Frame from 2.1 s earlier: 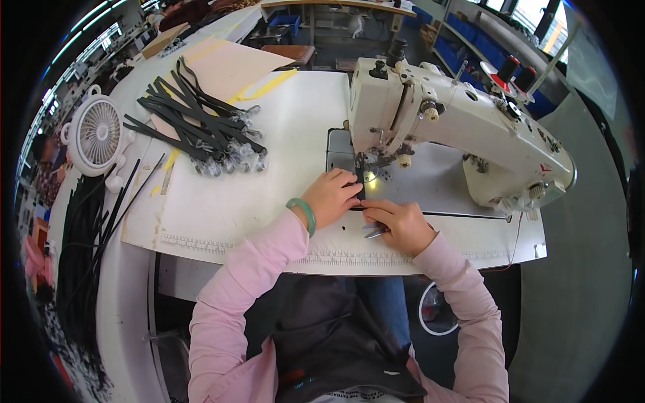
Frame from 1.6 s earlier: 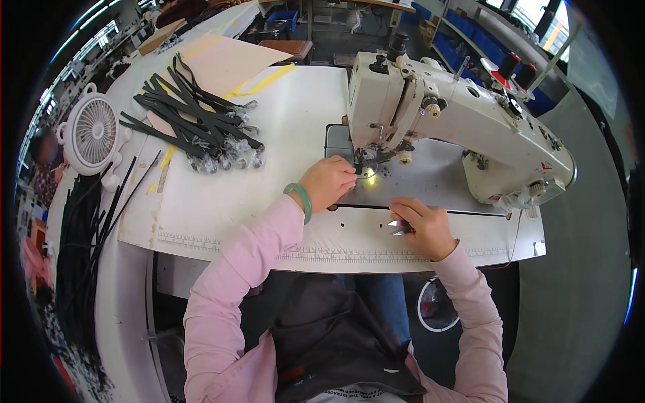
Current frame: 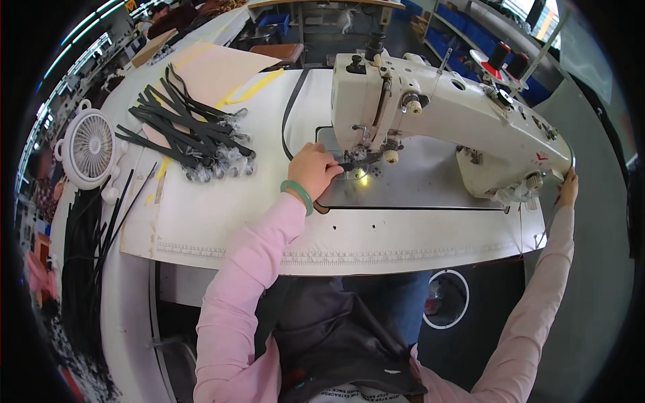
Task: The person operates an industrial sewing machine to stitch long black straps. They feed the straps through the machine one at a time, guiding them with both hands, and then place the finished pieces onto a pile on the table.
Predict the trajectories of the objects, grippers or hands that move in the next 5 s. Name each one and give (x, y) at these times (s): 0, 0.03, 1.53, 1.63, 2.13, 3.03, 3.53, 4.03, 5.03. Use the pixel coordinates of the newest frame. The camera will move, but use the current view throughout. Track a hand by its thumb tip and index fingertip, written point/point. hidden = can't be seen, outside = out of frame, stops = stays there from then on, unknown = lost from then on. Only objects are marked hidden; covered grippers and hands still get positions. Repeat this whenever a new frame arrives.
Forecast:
black strap with wrapped metal clasp: (286, 119) (285, 120) (288, 113) (289, 112) (283, 145) (302, 147) (308, 195) (342, 308) (364, 256)
small metal thread snips: hidden hidden hidden hidden hidden hidden (370, 229) (375, 243) (375, 270)
left hand: (339, 170)/(331, 170) (339, 170)/(331, 170) (338, 164)/(335, 162) (339, 163)/(336, 161) (351, 201)/(344, 196) (351, 203)/(349, 197) (350, 247)/(354, 240) (360, 319)/(368, 302) (338, 357)/(333, 347)
right hand: (570, 166)/(566, 169) (570, 166)/(565, 168) (574, 161)/(573, 160) (575, 157)/(575, 157) (570, 165)/(565, 168) (519, 185)/(514, 183) (368, 226)/(356, 215) (366, 240)/(360, 232) (369, 263)/(366, 257)

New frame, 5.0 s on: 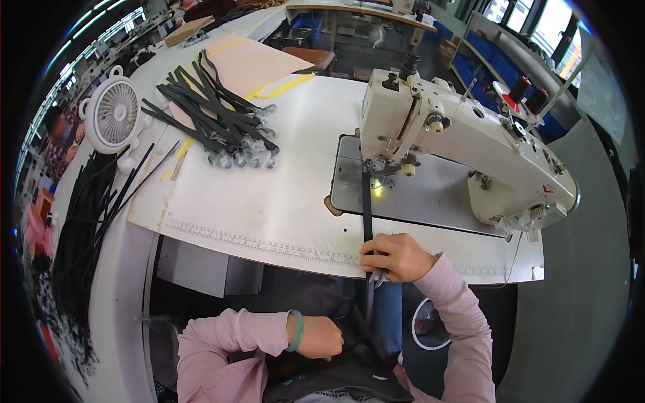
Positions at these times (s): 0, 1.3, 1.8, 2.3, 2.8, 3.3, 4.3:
black strap with wrapped metal clasp: (369, 262) (368, 208) (368, 193) (366, 174) (368, 192) (367, 189) (367, 179)
small metal thread snips: (378, 277) (380, 264) (380, 263) (380, 267) (376, 268) (385, 275) (386, 222)
left hand: (328, 358)/(325, 347) (361, 215)/(364, 198) (362, 215)/(365, 198) (363, 215)/(366, 195) (359, 214)/(362, 193) (359, 215)/(361, 195) (350, 195)/(363, 190)
right hand: (373, 270)/(371, 263) (374, 259)/(366, 251) (378, 258)/(367, 251) (373, 261)/(366, 252) (372, 262)/(365, 251) (374, 265)/(373, 257) (384, 220)/(375, 207)

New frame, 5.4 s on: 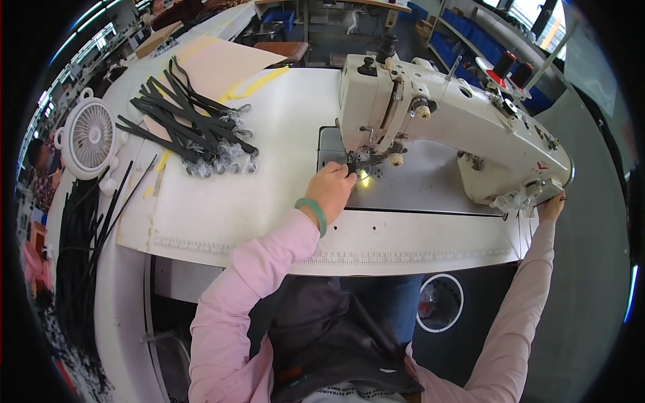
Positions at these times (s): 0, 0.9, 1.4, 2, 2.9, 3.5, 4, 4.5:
black strap with wrapped metal clasp: (351, 161) (354, 160) (352, 161) (353, 160) (348, 161) (357, 158) (333, 136) (316, 103)
left hand: (345, 186)/(349, 178) (346, 183)/(349, 176) (347, 181)/(349, 177) (343, 183)/(350, 172) (342, 182)/(345, 179) (347, 181)/(349, 174) (322, 170)/(328, 157) (317, 148)/(320, 135)
right hand: (565, 185)/(557, 181) (573, 173)/(569, 172) (571, 176)/(564, 176) (573, 166)/(569, 167) (562, 183)/(557, 180) (564, 189)/(559, 186) (571, 166)/(570, 166) (561, 184)/(556, 179)

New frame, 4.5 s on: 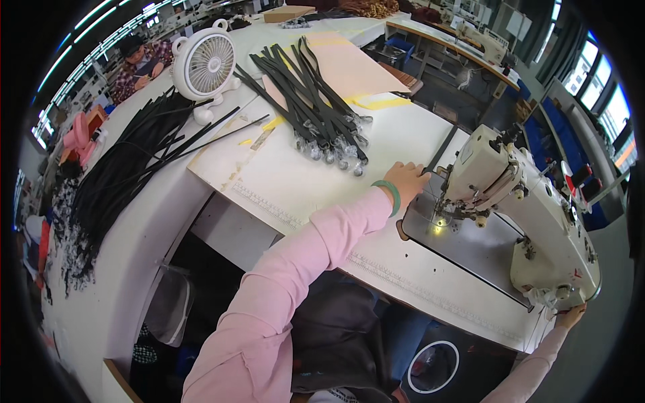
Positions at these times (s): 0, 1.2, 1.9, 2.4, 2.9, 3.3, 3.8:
black strap with wrapped metal clasp: hidden (291, 133) (398, 286) (381, 281) (372, 276) (385, 281) (386, 284)
left hand: (418, 184)/(424, 174) (361, 218)/(362, 212) (398, 225)/(411, 200) (419, 229)/(428, 214) (416, 227)/(423, 217) (418, 226)/(432, 218) (422, 230)/(435, 218)
right hand: (586, 304)/(584, 299) (463, 312)/(451, 298) (384, 321)/(374, 325) (487, 317)/(493, 308) (599, 287)/(597, 287) (603, 270)/(602, 275) (587, 310)/(585, 305)

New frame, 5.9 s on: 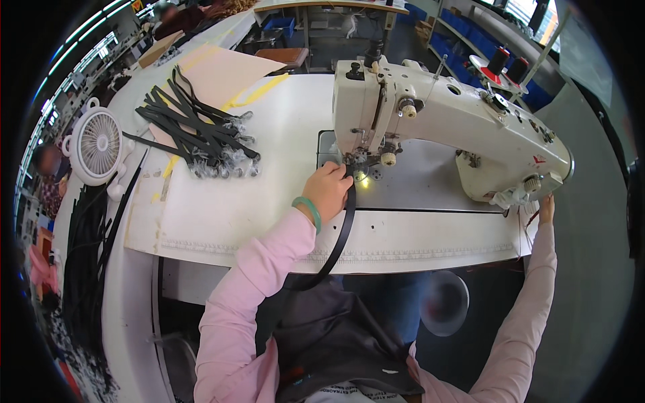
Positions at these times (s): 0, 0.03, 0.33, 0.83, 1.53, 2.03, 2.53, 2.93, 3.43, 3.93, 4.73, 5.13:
black strap with wrapped metal clasp: (331, 262) (330, 261) (324, 261) (320, 264) (326, 264) (323, 264) (342, 266) (342, 267) (349, 260) (343, 248) (342, 258) (342, 258)
small metal thread snips: hidden hidden hidden hidden hidden hidden hidden (366, 253) (368, 248) (375, 234) (357, 191) (323, 172)
sewing machine handwheel: (570, 169) (570, 170) (560, 158) (557, 158) (561, 162) (560, 157) (564, 162) stops
left hand: (340, 190)/(348, 180) (340, 190)/(347, 180) (335, 191)/(341, 182) (330, 187)/(340, 178) (335, 189)/(336, 185) (334, 187)/(336, 183) (334, 202)/(340, 194) (332, 201)/(339, 192) (317, 177)/(333, 174) (343, 119)/(335, 108) (308, 185)/(307, 175) (312, 197)/(312, 181)
right hand: (560, 184)/(555, 181) (559, 185)/(555, 182) (566, 151)/(567, 149) (563, 150)/(563, 154) (556, 177)/(548, 172) (562, 159)/(558, 162) (552, 180)/(547, 175) (363, 247)/(348, 235) (358, 245)/(349, 231) (361, 236)/(356, 211) (362, 203)/(365, 185) (332, 183)/(334, 171)

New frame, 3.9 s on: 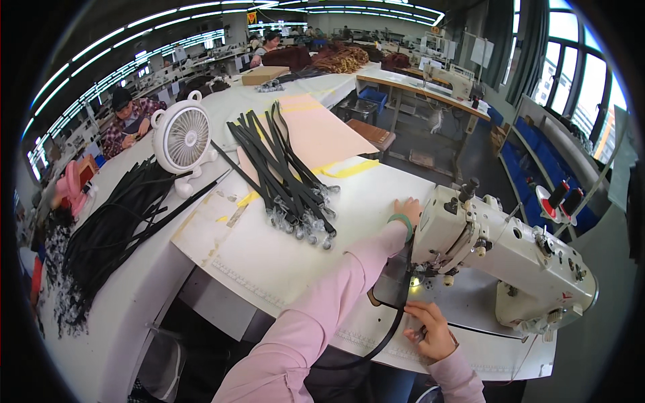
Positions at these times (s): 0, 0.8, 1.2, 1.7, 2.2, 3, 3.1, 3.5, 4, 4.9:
black strap with wrapped metal clasp: hidden (390, 219) (393, 224) (393, 226) (297, 154) hidden hidden hidden hidden hidden
black strap with wrapped metal clasp: (389, 337) (385, 344) (385, 344) (387, 350) (396, 345) (388, 350) stops
small metal thread snips: (419, 334) (420, 295) (399, 268) (407, 340) (415, 336) (403, 338) (402, 341) stops
left hand: (427, 222)/(423, 210) (383, 274)/(386, 265) (382, 285)/(387, 272) (382, 286)/(391, 261) (223, 173)/(227, 165) (311, 267)/(321, 259) (362, 297)/(372, 290) (399, 291)/(408, 283) (401, 302)/(409, 284) (398, 300)/(410, 285)
right hand: (407, 332)/(412, 310) (420, 306)/(429, 292) (402, 280)/(409, 271) (405, 334)/(398, 321) (408, 326)/(404, 318) (402, 332)/(400, 321) (401, 333)/(400, 323) (397, 337)/(399, 328) (397, 338)/(400, 330) (404, 336)/(400, 329)

